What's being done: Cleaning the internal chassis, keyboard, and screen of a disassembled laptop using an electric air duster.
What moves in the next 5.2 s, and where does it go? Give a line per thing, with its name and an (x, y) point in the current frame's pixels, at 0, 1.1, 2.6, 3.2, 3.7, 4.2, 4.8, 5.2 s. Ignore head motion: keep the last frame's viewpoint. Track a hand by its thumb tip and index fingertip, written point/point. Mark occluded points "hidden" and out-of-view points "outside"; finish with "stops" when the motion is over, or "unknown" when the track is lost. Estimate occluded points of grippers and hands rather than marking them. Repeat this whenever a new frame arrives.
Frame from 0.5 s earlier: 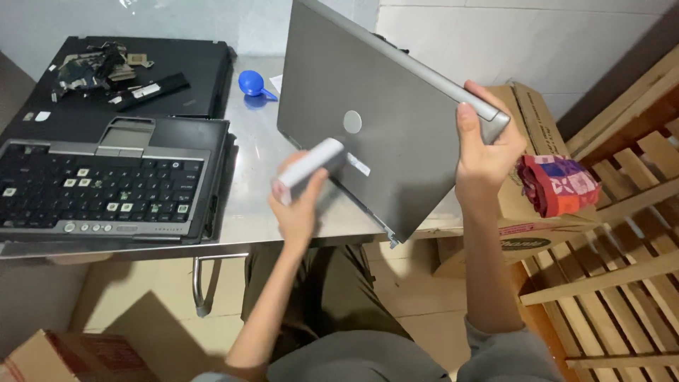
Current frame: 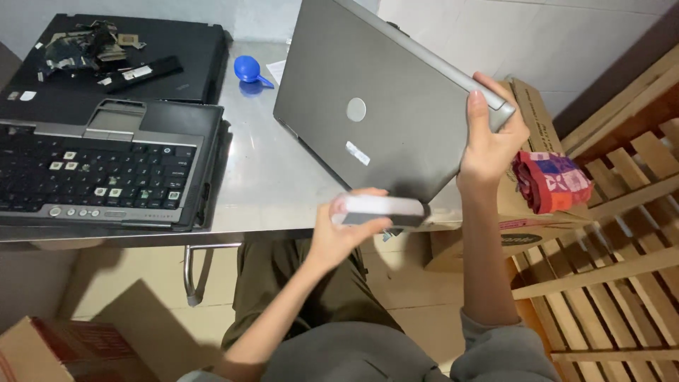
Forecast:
silver laptop screen lid: (384, 108) (392, 110) (386, 118) (385, 112) (382, 115) (377, 113) (371, 112) (373, 116)
white handheld cleaning brush: (378, 210) (363, 211) (246, 145) (253, 135) (292, 145) (325, 154) (305, 135) (320, 134)
left hand: (384, 224)/(380, 196) (365, 230)/(364, 199) (263, 152)/(247, 132) (274, 144)/(252, 121) (306, 160)/(293, 136) (330, 168)/(319, 142) (311, 149)/(297, 123) (316, 150)/(298, 123)
right hand: (476, 91)/(478, 78) (492, 93)/(489, 84) (504, 78)/(488, 78) (505, 75)/(491, 74) (502, 75)/(491, 74) (500, 79)/(489, 75) (494, 90)/(485, 81) (495, 96)/(484, 88)

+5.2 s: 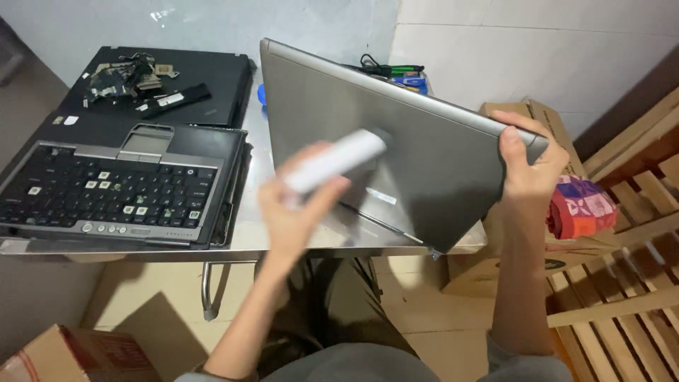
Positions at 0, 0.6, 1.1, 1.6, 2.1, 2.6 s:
silver laptop screen lid: (386, 146) (390, 149) (397, 148) (394, 153) (385, 151) (372, 147)
white handheld cleaning brush: (335, 164) (312, 154) (240, 113) (274, 123) (291, 113) (348, 167)
left hand: (331, 179)/(315, 154) (317, 175)/(298, 146) (254, 119)/(234, 103) (282, 131)/(273, 114) (295, 131)/(281, 104) (340, 182)/(328, 146)
right hand: (507, 129)/(497, 120) (510, 130)/(499, 121) (514, 132)/(505, 123) (507, 146)/(500, 130) (455, 175)/(480, 132) (446, 184)/(457, 154)

